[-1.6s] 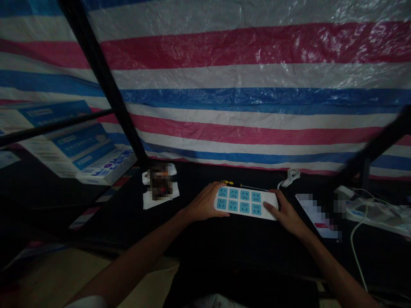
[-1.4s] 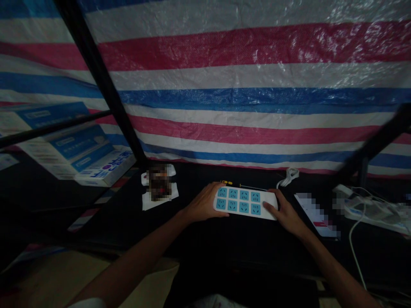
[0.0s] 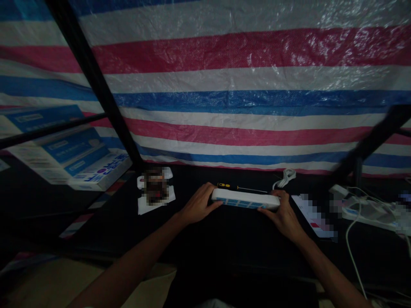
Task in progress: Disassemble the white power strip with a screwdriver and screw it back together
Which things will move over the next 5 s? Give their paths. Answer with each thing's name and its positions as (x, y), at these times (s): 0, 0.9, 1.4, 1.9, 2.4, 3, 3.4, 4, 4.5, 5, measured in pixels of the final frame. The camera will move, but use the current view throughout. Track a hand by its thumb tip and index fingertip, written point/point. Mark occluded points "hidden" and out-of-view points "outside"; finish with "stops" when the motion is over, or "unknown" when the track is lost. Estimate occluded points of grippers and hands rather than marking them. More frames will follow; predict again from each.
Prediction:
white power strip: (245, 199) (239, 203) (237, 204) stops
left hand: (221, 202)/(219, 194) (219, 210)/(218, 192) (218, 215)/(220, 193) stops
right hand: (261, 207)/(271, 194) (259, 213)/(260, 195) (256, 219)/(257, 194) (254, 219)/(256, 194) (253, 219)/(255, 193) (252, 219)/(255, 194) (252, 219)/(255, 193) (252, 219)/(255, 193) (252, 218)/(255, 193) (254, 185)/(249, 182)

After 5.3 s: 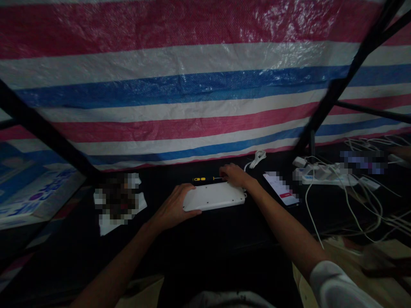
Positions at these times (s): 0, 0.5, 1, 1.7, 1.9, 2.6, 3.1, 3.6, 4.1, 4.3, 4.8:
black and yellow screwdriver: (213, 178) (212, 171) (241, 146) (237, 154) (239, 154) (238, 156) (237, 156) (238, 155) (240, 155) stops
right hand: (224, 177)/(222, 178) (223, 169)/(219, 170) (239, 156)/(234, 157) (236, 162)/(233, 164) (237, 163)/(234, 164) (234, 164)/(238, 166) (233, 165)/(238, 167) (236, 164)/(235, 168) (235, 163)/(235, 164) (238, 161)/(236, 159) (237, 162)/(236, 160)

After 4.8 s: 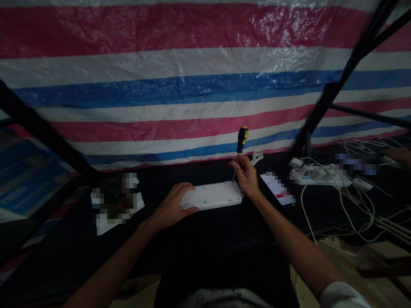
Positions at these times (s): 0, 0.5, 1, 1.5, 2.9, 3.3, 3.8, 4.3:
black and yellow screwdriver: (240, 153) (250, 152) (256, 153) (252, 152) (257, 168) (258, 168) (258, 167) (250, 168)
left hand: (197, 208)/(195, 191) (219, 187)/(218, 182) (227, 178)/(228, 178) (218, 178)/(220, 177) (215, 208)/(212, 188) stops
right hand: (234, 162)/(234, 161) (245, 159)/(239, 161) (250, 158)/(244, 160) (248, 159)/(242, 160) (254, 177)/(248, 176) (253, 177)/(248, 176) (253, 178)/(248, 176) (242, 179)/(242, 181)

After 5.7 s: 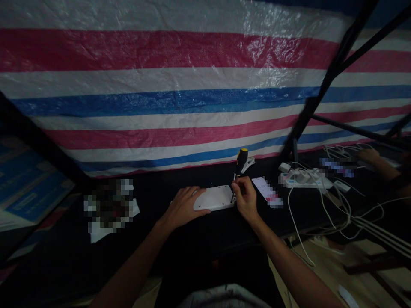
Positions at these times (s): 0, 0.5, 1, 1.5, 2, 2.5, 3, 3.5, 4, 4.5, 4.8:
black and yellow screwdriver: (238, 175) (239, 175) (238, 175) (233, 175) (235, 176) (236, 175) (239, 175) (243, 174) (249, 169) (243, 174) (238, 177)
left hand: (209, 210)/(206, 191) (209, 211)/(206, 191) (209, 211)/(207, 191) (209, 212)/(207, 192) (210, 211)/(207, 192) (209, 211)/(207, 191) (209, 211)/(207, 191) (213, 208)/(211, 190) (233, 205)/(231, 199) (217, 208)/(215, 196) (211, 209)/(211, 196)
right hand: (235, 184)/(234, 185) (236, 184)/(233, 188) (233, 185)/(231, 183) (234, 186)/(233, 187) (236, 186)/(233, 189) (235, 185)/(232, 183) (232, 186)/(231, 186) (238, 183)/(232, 185) (243, 179)/(237, 180) (238, 185)/(232, 187) (233, 187)/(231, 191)

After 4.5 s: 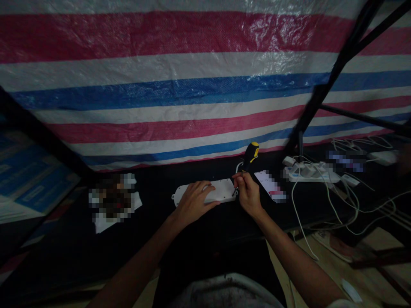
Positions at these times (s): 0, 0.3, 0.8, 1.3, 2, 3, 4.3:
black and yellow screwdriver: (245, 168) (239, 170) (242, 168) (242, 169) (241, 169) (248, 162) (231, 154)
left hand: (218, 202)/(216, 190) (212, 203)/(212, 190) (213, 202)/(212, 190) (213, 202)/(212, 189) (213, 202)/(211, 189) (213, 202)/(212, 190) (212, 178)/(213, 178)
right hand: (239, 178)/(234, 180) (234, 181)/(232, 184) (235, 180)/(234, 182) (235, 180)/(235, 181) (235, 181)/(233, 181) (241, 173)/(236, 172) (227, 162)/(223, 164)

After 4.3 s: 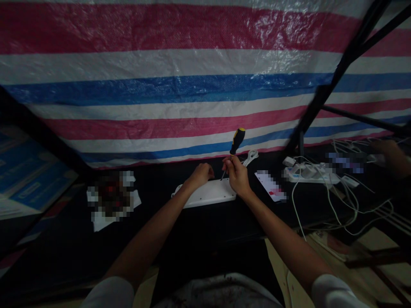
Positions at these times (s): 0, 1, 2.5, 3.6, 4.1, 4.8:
black and yellow screwdriver: (232, 153) (228, 155) (222, 156) (224, 157) stops
left hand: (212, 177)/(214, 177) (203, 191)/(206, 186) stops
right hand: (228, 161)/(224, 164) (225, 162)/(223, 164) (220, 164)/(223, 164) stops

